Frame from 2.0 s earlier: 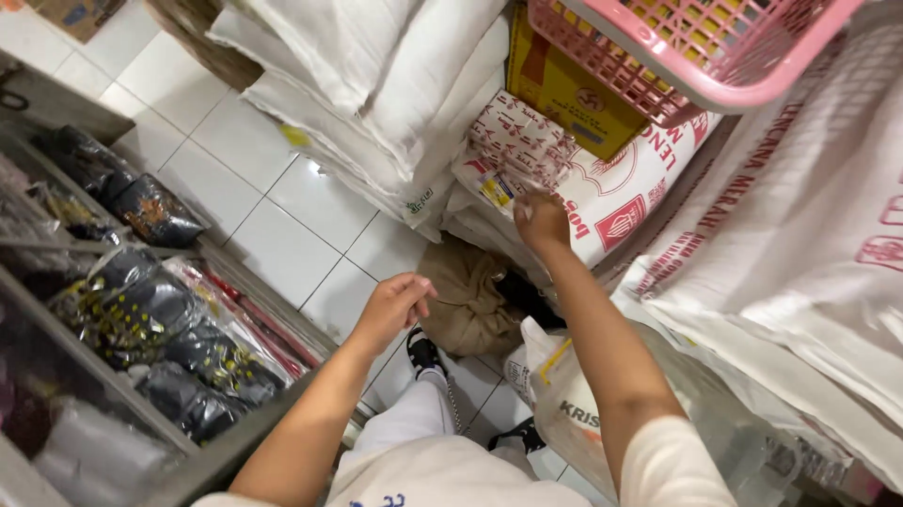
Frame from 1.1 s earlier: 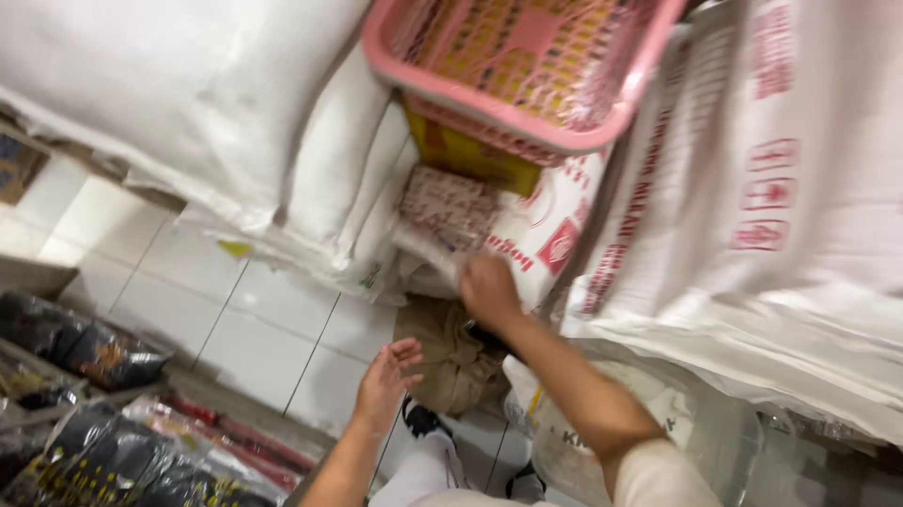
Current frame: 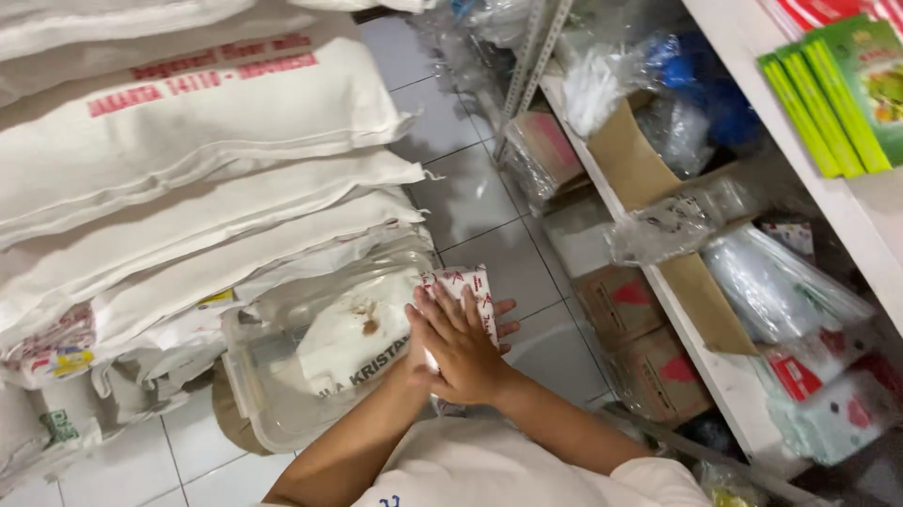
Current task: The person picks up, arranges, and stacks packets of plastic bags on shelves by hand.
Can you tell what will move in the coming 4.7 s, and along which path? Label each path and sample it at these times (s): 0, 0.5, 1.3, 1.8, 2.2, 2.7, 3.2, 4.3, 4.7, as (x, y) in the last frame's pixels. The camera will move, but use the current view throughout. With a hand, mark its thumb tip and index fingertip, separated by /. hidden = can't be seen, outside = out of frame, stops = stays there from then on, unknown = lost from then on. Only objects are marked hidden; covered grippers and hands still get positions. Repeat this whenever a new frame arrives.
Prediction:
white plastic bag packet with red print: (459, 327) (495, 311) (628, 227) (665, 126) outside outside outside outside hidden
left hand: (420, 295)/(484, 289) (536, 356)/(535, 299) (665, 302)/(669, 227) (613, 178)/(622, 152) (642, 9)/(633, 34) outside outside (493, 236)/(496, 260) (364, 294)/(375, 308)
right hand: (411, 375)/(414, 310) (521, 300)/(487, 267) (687, 268)/(656, 206) (666, 130)/(638, 116) outside outside outside (543, 220)/(533, 195) (432, 273)/(416, 249)

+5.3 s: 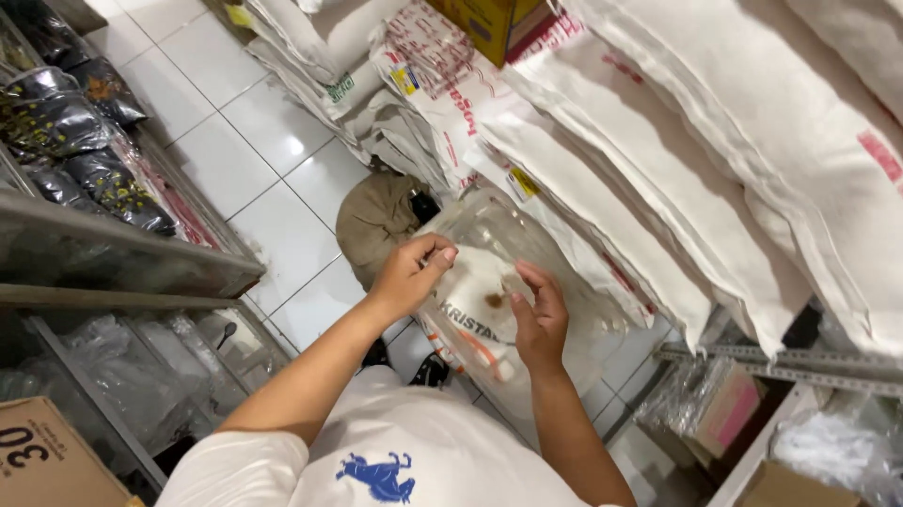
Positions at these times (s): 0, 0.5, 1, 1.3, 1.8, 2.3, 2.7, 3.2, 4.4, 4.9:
white plastic bag packet with red print: (430, 46) (430, 46) (430, 46) (444, 47) (313, 92) (411, 184) (513, 287) (612, 376) outside outside
left hand: (452, 254)/(452, 257) (395, 204)/(401, 210) (294, 119)/(307, 133) (276, 129)/(288, 143) (298, 124)/(330, 131) (403, 159)/(461, 170) (513, 242)/(562, 266) (618, 490)/(664, 439) outside outside
right hand: (514, 294)/(520, 269) (453, 217)/(454, 202) (438, 89)/(435, 88) (447, 83)/(449, 81) (343, 141)/(345, 135) (366, 216)/(402, 163) (460, 292)/(514, 249) (653, 399)/(633, 333) outside outside

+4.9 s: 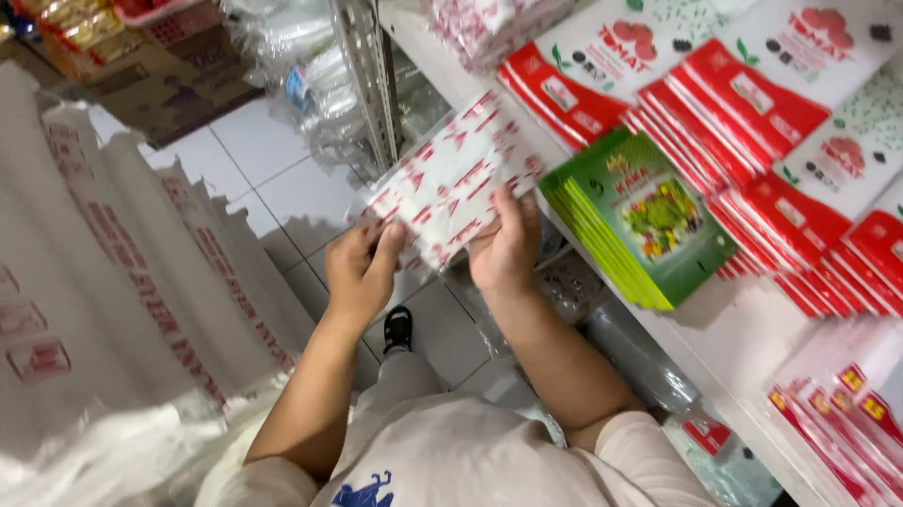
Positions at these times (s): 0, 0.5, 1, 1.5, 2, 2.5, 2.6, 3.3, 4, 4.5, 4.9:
white plastic bag packet with red print: (454, 180) outside (524, 4) (524, 4) (524, 4) (524, 4) hidden hidden hidden hidden hidden
left hand: (400, 226)/(399, 239) outside/(466, 26) (437, 1)/(436, 51) (394, 253)/(405, 288) (326, 430)/(345, 460) outside outside outside outside outside outside
right hand: (506, 189)/(510, 152) outside outside (454, 278)/(463, 224) (392, 422)/(383, 380) outside/(253, 505) outside outside outside outside outside

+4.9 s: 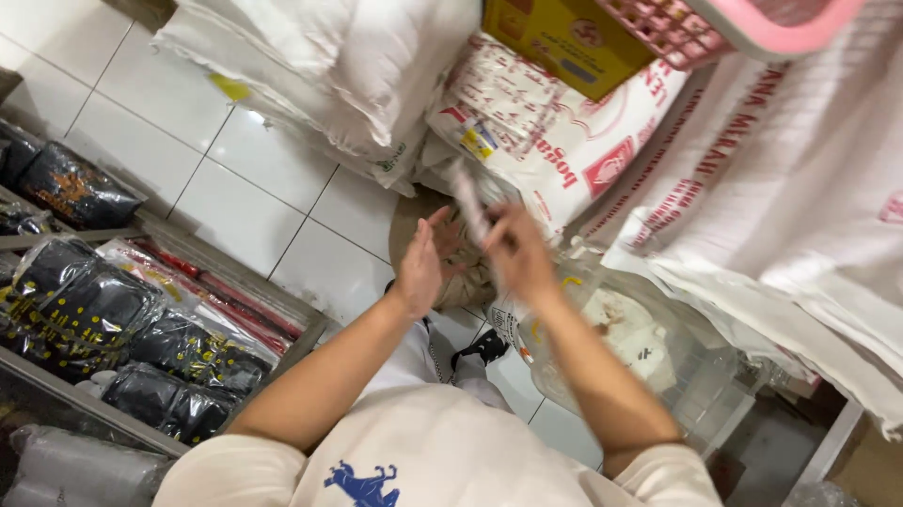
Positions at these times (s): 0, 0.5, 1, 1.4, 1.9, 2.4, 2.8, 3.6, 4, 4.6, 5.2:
white plastic bag packet with red print: (473, 211) (652, 391) (770, 467) (876, 498) outside outside outside outside outside outside outside
left hand: (420, 225)/(454, 217) (579, 306)/(660, 330) (729, 383)/(782, 405) outside/(900, 458) outside outside outside outside outside outside outside/(897, 497)
right hand: (492, 243)/(495, 239) (570, 379)/(608, 312) (721, 436)/(776, 394) (871, 495)/(819, 415) outside outside outside outside outside outside outside

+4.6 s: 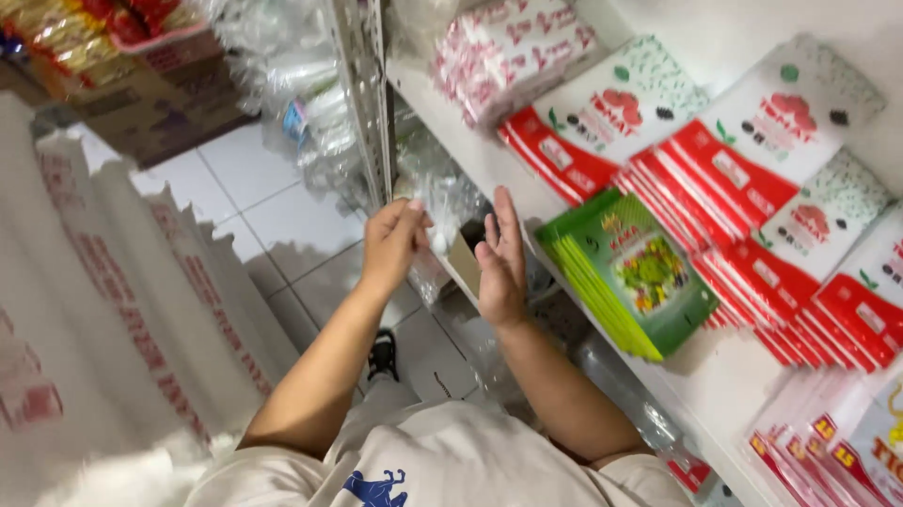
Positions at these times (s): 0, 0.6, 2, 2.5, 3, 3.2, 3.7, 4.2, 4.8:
left hand: (416, 204)/(427, 229) (355, 486)/(372, 501) outside outside outside outside outside outside outside
right hand: (485, 244)/(506, 192) (407, 466)/(389, 437) outside outside outside outside outside outside outside

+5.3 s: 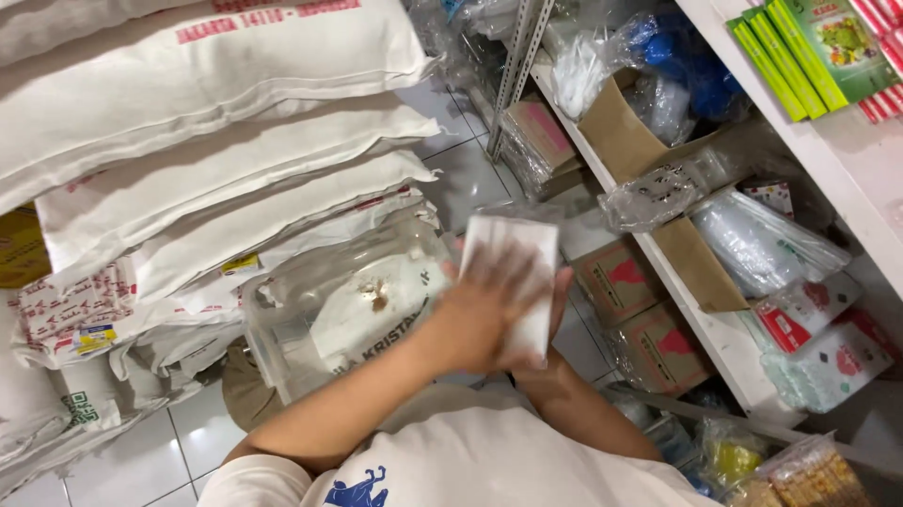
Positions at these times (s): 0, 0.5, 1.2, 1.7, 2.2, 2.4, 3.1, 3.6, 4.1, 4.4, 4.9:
white plastic bag packet with red print: (508, 289) (647, 188) (691, 20) outside outside outside outside outside hidden hidden hidden
left hand: (532, 354)/(540, 276) (573, 261)/(580, 240) (587, 119)/(589, 138) outside outside outside (545, 131)/(553, 145) (512, 209)/(525, 221) (295, 325)/(318, 325) (229, 401)/(255, 392) (224, 457)/(246, 443)
right hand: (579, 276)/(500, 239) (630, 205)/(598, 183) (680, 65)/(683, 39) outside outside outside (630, 103)/(622, 71) (590, 170)/(567, 141) (338, 264)/(314, 257) (242, 335)/(231, 331) (151, 271)/(139, 258)

